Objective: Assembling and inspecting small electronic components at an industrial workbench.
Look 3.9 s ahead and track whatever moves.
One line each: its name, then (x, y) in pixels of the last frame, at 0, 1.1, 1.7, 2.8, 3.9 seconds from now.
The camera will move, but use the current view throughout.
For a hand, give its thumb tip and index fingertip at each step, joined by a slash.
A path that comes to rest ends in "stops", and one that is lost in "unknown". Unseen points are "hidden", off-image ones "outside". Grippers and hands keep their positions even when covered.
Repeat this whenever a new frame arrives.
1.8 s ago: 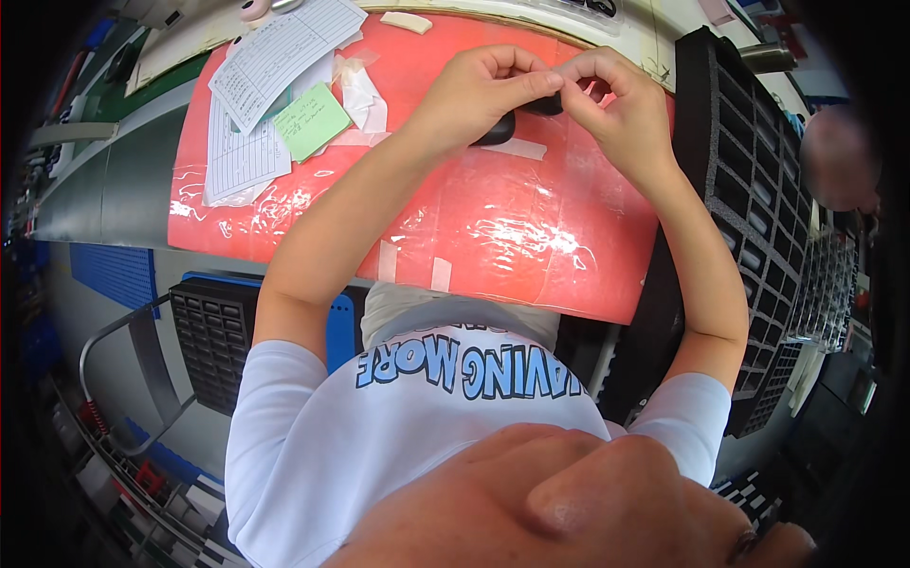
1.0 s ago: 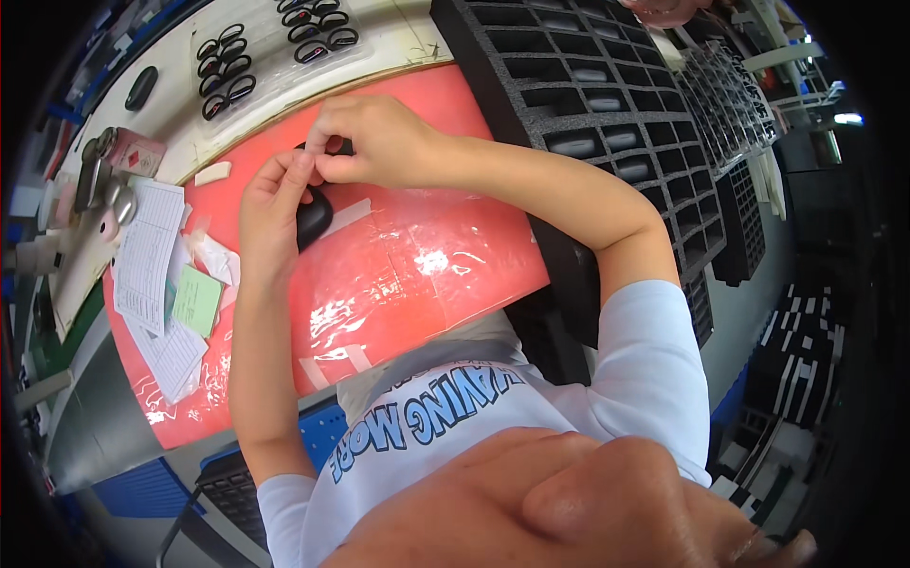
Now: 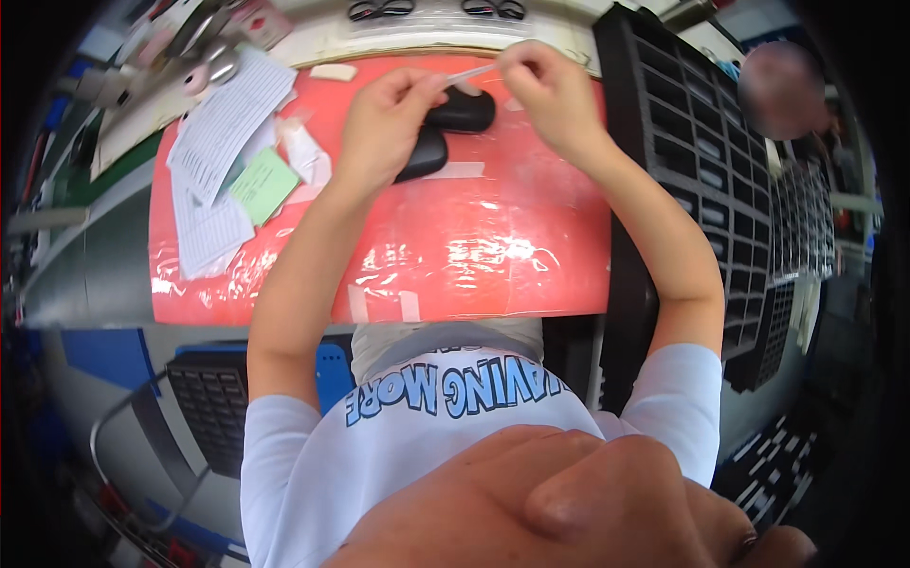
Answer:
translucent finger cot: (471, 74) (469, 94) (449, 100) (473, 104) (482, 88)
left hand: (440, 78)/(445, 86) (462, 105)/(456, 111) (420, 79)/(428, 85) (472, 122)/(467, 94) (446, 123)/(466, 103)
right hand: (503, 68)/(498, 67) (480, 86)/(476, 86) (480, 114)/(486, 111) (470, 72)/(470, 78) (487, 72)/(483, 59)

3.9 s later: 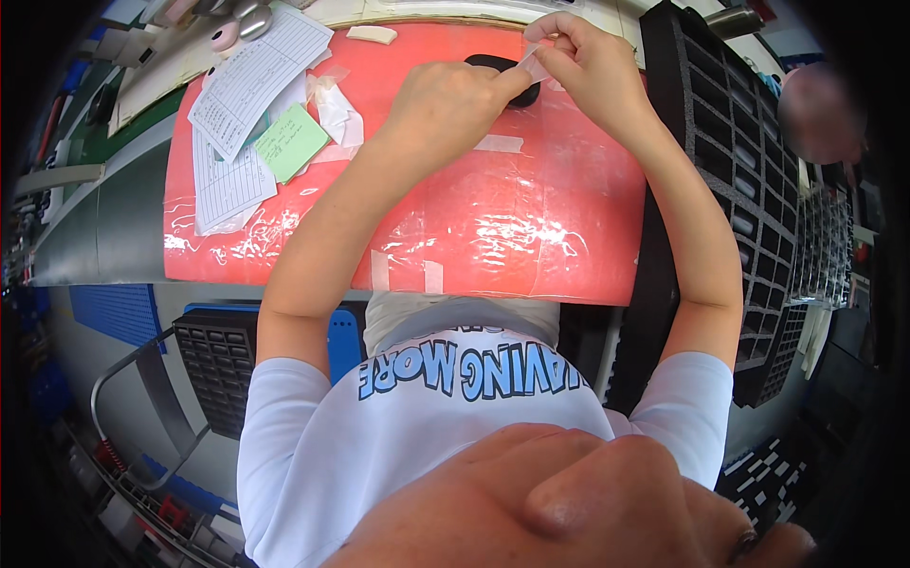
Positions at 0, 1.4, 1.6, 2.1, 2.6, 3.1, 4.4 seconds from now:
translucent finger cot: (533, 64) (510, 45) (521, 63) (516, 46) (516, 51) stops
left hand: (493, 94)/(516, 77) (512, 67)/(533, 25) (522, 85)/(550, 46) (518, 72)/(541, 42) (513, 78)/(538, 36) (506, 82)/(531, 40) (520, 80)/(538, 36)
right hand: (540, 49)/(536, 36) (594, 21)/(573, 16) (566, 43)/(550, 44) (575, 32)/(562, 37) (554, 46)/(550, 51) (549, 51)/(549, 40) (552, 47)/(555, 34)

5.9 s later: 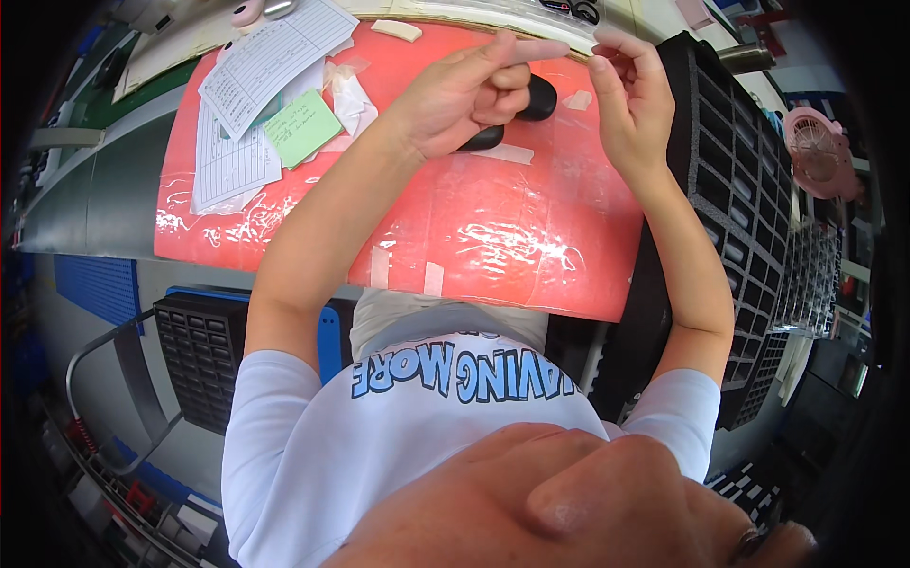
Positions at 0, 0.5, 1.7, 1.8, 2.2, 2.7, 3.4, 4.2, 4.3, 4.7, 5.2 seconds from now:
translucent finger cot: (577, 101) (577, 101) (577, 101) (577, 101) (577, 101) (577, 101) (577, 101) (577, 101) (577, 101) (570, 100) (556, 73)
left hand: (514, 37)/(559, 51) (510, 91)/(546, 34) (514, 94)/(525, 32) (508, 97)/(529, 43) (524, 129)/(554, 82) (529, 110)/(566, 37) (469, 29)/(556, 43) (471, 49)/outside (420, 29)/outside (316, 29)/(329, 8) (360, 39)/(349, 41)
right hand: (593, 56)/(595, 46) (540, 94)/(541, 83) (534, 97)/(539, 84) (535, 100)/(538, 92) (543, 99)/(553, 98) (542, 98)/(553, 90) (542, 90)/(544, 83) (624, 44)/(616, 28) (632, 43)/(626, 26) (576, 96)/(589, 94) (572, 69)/(578, 70)

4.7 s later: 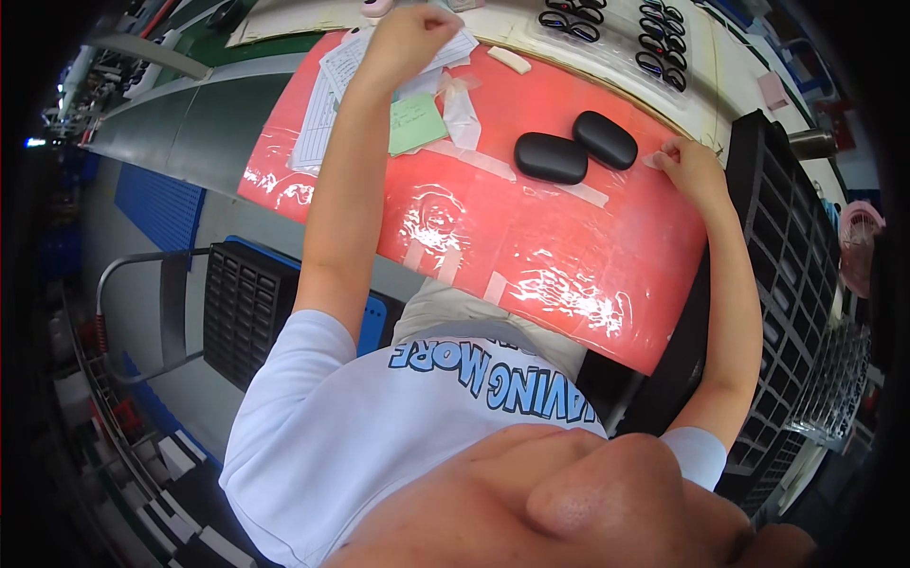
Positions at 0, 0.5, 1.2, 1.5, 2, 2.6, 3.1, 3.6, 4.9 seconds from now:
translucent finger cot: (653, 160) (645, 133) (637, 108) (613, 121) (612, 117) (606, 115) (598, 105) (604, 118) (614, 116)
whitish latex finger cot: hidden (487, 58) (587, 117) (601, 132) (603, 134) (601, 133) (591, 124) (607, 148) (602, 144)
left hand: (449, 40)/(463, 24) (484, 59)/(474, 59) (590, 100)/(593, 106) (600, 116)/(600, 120) (599, 123)/(597, 123) (595, 113)/(600, 111) (588, 107)/(591, 95) (602, 127)/(601, 95) (599, 126)/(605, 83)
right hand: (658, 159)/(670, 160) (659, 133)/(664, 135) (649, 121)/(652, 122) (619, 134)/(628, 132) (624, 129)/(636, 128) (625, 130)/(636, 131) (606, 138)/(616, 128) (605, 140)/(631, 101) (620, 128)/(618, 122)

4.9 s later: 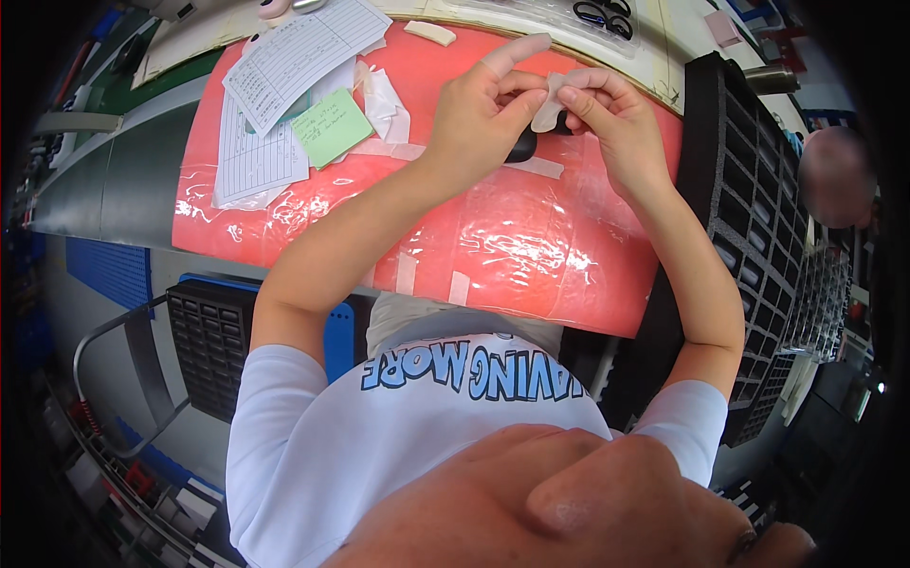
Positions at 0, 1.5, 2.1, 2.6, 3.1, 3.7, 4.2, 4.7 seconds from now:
translucent finger cot: (557, 82) (554, 95) (565, 85) (615, 50) (590, 76) hidden hidden hidden
whitish latex finger cot: (546, 114) (542, 103) (553, 102) (591, 84) (572, 98) (597, 97) (624, 73) (555, 101)
left hand: (541, 95)/(541, 44) (540, 103)/(530, 43) (548, 104)/(531, 46) (555, 112)/(559, 79) (550, 92)/(537, 36) (551, 141)/(558, 97) (534, 91)/(533, 52) (555, 113)/(546, 58)
right hand: (565, 92)/(561, 84) (537, 123)/(549, 71) (572, 84)/(559, 78) (644, 53)/(631, 47) (600, 78)/(586, 76) (656, 52)/(642, 45) (654, 62)/(642, 55) (574, 95)/(563, 76)

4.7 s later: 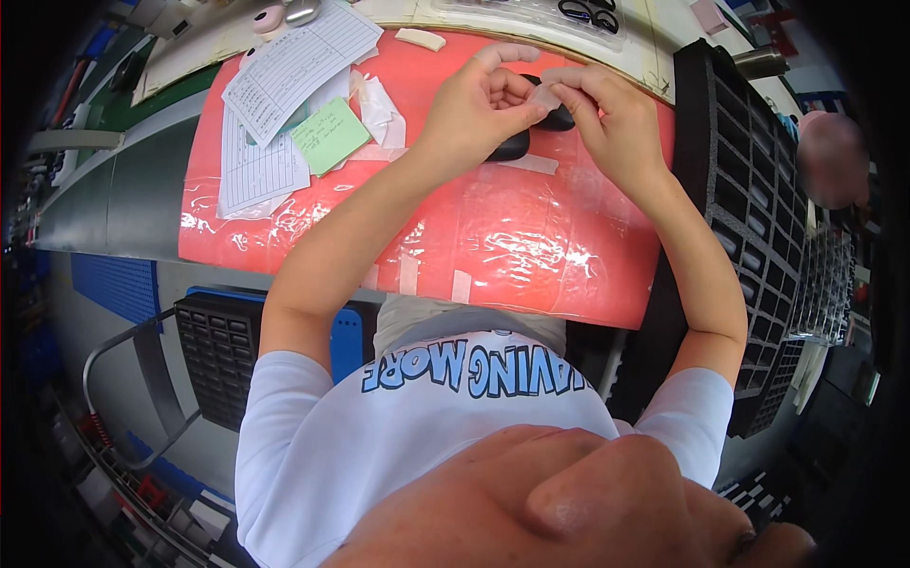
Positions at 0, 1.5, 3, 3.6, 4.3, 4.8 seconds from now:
whitish latex finger cot: (545, 98) (524, 77) (541, 84) (541, 98) stops
left hand: (545, 110)/(533, 57) (515, 77)/(505, 49) (536, 98)/(517, 47) (535, 108)/(521, 56) stops
right hand: (562, 91)/(550, 73) (545, 105)/(555, 76) (542, 99)/(553, 45) (524, 126)/(548, 34) (534, 120)/(545, 40) (553, 94)/(553, 46)

